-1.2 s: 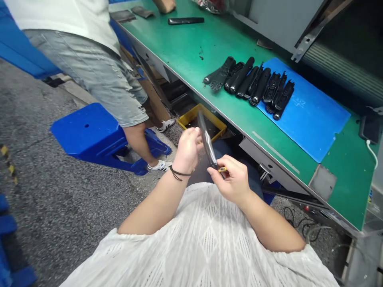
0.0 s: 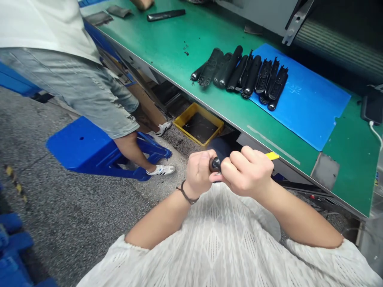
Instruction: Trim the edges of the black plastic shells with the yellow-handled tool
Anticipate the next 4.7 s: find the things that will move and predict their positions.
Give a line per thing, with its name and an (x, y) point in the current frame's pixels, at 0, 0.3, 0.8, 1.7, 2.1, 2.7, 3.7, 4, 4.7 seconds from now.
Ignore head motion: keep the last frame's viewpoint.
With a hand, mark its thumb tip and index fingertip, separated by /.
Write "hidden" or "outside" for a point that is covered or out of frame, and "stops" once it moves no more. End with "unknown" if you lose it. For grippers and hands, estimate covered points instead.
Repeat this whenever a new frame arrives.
yellow-handled trimming knife: (257, 159) (231, 161) (214, 167) (260, 153) (279, 147) (235, 141) (274, 150) (273, 154) (257, 165)
wide black plastic shell: (215, 164) (209, 164) (211, 172) (218, 172) (220, 171) (221, 171) (220, 168) (221, 165) (208, 152)
left hand: (206, 153)/(211, 172) (206, 148)/(211, 171) (209, 158)/(209, 174) (215, 152)/(218, 172) (216, 148)/(220, 170) (218, 146)/(221, 172) (213, 137)/(219, 162) (214, 130)/(223, 155) (197, 109)/(208, 140)
right hand: (207, 176)/(232, 172) (224, 162)/(221, 163) (203, 182)/(219, 176) (214, 164)/(235, 154) (215, 160)/(238, 154) (223, 151)/(233, 149) (211, 172)/(233, 157) (212, 172)/(230, 158) (206, 188)/(225, 178)

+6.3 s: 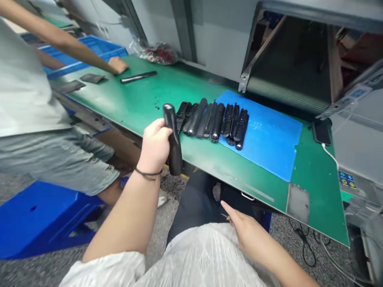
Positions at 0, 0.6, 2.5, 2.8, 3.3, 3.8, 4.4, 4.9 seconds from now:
yellow-handled trimming knife: (228, 217) (293, 95) outside (179, 255) (192, 269) (186, 193) (209, 202) (253, 194)
wide black plastic shell: (173, 140) (188, 111) stops
narrow black plastic shell: hidden hidden (143, 251) (123, 231) (153, 223) (149, 234) (182, 241) (185, 247)
left hand: (173, 130)/(171, 134) (216, 153)/(221, 131) (129, 226)/(151, 210) (99, 218)/(119, 202) (131, 205)/(154, 192) (131, 214)/(151, 195) (180, 221)/(198, 204) (183, 228)/(196, 235)
right hand: (243, 235)/(222, 205) (290, 100)/(290, 98) (185, 252)/(176, 241) (155, 259)/(158, 241) (180, 269)/(175, 281) (182, 199)/(182, 189) (211, 206)/(207, 201) (185, 235)/(213, 200)

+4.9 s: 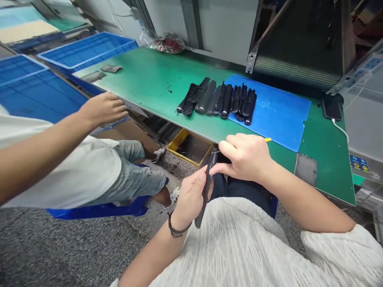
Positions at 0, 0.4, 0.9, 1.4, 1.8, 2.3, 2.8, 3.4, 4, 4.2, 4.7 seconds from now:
yellow-handled trimming knife: (264, 140) (254, 156) (245, 166) (244, 166) (239, 176) (201, 180) (193, 188) (207, 193) (240, 175) (243, 171) (216, 171)
narrow black plastic shell: (206, 187) (207, 181) (201, 172) (202, 169) (193, 161) (177, 166) (169, 170) (195, 198) (201, 189) (204, 181) (202, 195)
left hand: (204, 172)/(214, 182) (203, 164)/(216, 166) (196, 154)/(209, 149) (197, 151)/(210, 150) (185, 143)/(198, 144) (164, 157)/(174, 156) (156, 155)/(167, 157) (189, 185)/(195, 194) (191, 177)/(198, 191) (195, 173)/(202, 190) (197, 174)/(207, 191)
right hand: (208, 170)/(228, 153) (203, 178)/(221, 168) (196, 192)/(217, 180) (198, 192)/(219, 182) (193, 216)/(215, 196) (194, 186)/(199, 182) (180, 194)/(186, 193) (195, 221)/(209, 196) (196, 202)/(213, 187) (199, 189)/(217, 184) (205, 187)/(218, 174)

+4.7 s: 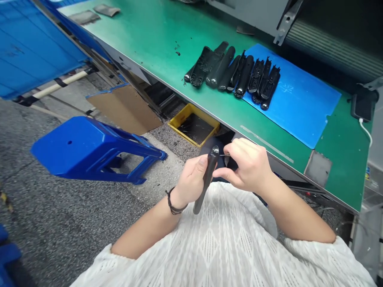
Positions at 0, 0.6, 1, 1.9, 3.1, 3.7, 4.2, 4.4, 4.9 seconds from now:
yellow-handled trimming knife: (226, 155) (268, 155) (254, 165) (241, 173) (198, 166) (207, 145) (191, 161) (189, 163) (190, 165)
narrow black plastic shell: (206, 179) (210, 179) (206, 170) (191, 153) (175, 146) (172, 160) (176, 163) (179, 166) (178, 167)
left hand: (204, 155)/(211, 175) (209, 154)/(210, 176) (202, 136)/(209, 163) (175, 117)/(188, 139) (146, 123)/(161, 133) (165, 145)/(174, 160) (169, 149)/(174, 162) (173, 149)/(176, 163) (170, 150)/(174, 167)
right hand: (212, 172)/(227, 159) (208, 167)/(231, 162) (199, 184)/(220, 173) (190, 204)/(211, 188) (186, 165)/(189, 166) (210, 145)/(196, 139) (179, 177)/(193, 167) (174, 177)/(197, 169) (174, 179)/(201, 173)

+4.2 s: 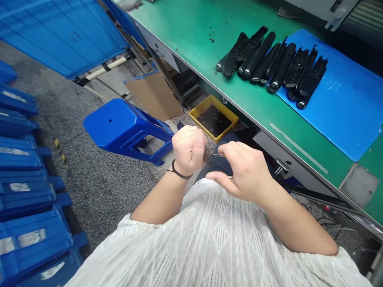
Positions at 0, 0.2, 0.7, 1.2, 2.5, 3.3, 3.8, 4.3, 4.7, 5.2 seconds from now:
yellow-handled trimming knife: (220, 155) (218, 156) (219, 158) (266, 164) (278, 157) (238, 161) (258, 153) (255, 150) (254, 153) (259, 158)
narrow black plastic shell: (205, 155) (209, 158) (209, 159) (211, 157) (220, 154) (220, 171) (222, 176) (222, 168) (229, 163) (228, 164)
left hand: (202, 140)/(202, 153) (207, 140)/(205, 154) (205, 141)/(203, 158) (207, 139)/(207, 157) (218, 136)/(209, 157) (236, 163)/(216, 174) (238, 171)/(220, 182) (238, 159)/(217, 172) (236, 163)/(223, 170) (227, 149)/(220, 165)
right hand: (209, 169)/(221, 161) (204, 168)/(223, 164) (204, 170)/(228, 169) (204, 170)/(227, 170) (211, 167)/(235, 164) (229, 176)/(240, 165) (225, 179)/(245, 168) (253, 148)/(243, 141) (236, 159)/(238, 160) (242, 165)/(249, 162)

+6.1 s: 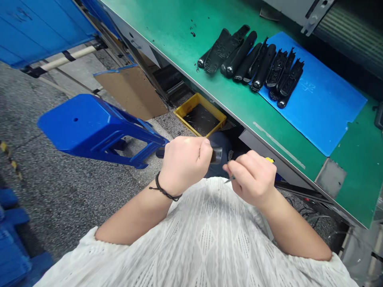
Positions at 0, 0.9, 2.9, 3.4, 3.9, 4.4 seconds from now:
yellow-handled trimming knife: (254, 167) (281, 142) hidden (193, 183) (215, 196) (219, 152)
narrow black plastic shell: (211, 155) (236, 159) hidden hidden hidden hidden
wide black plastic shell: hidden hidden (230, 165) (163, 142) (172, 141) (165, 143)
left hand: (207, 142)/(197, 161) (234, 168)/(244, 170) (218, 147)/(242, 157) (138, 119)/(155, 111) (155, 115)/(177, 105) (141, 119)/(174, 106)
right hand: (228, 166)/(227, 170) (261, 136)/(261, 147) unknown

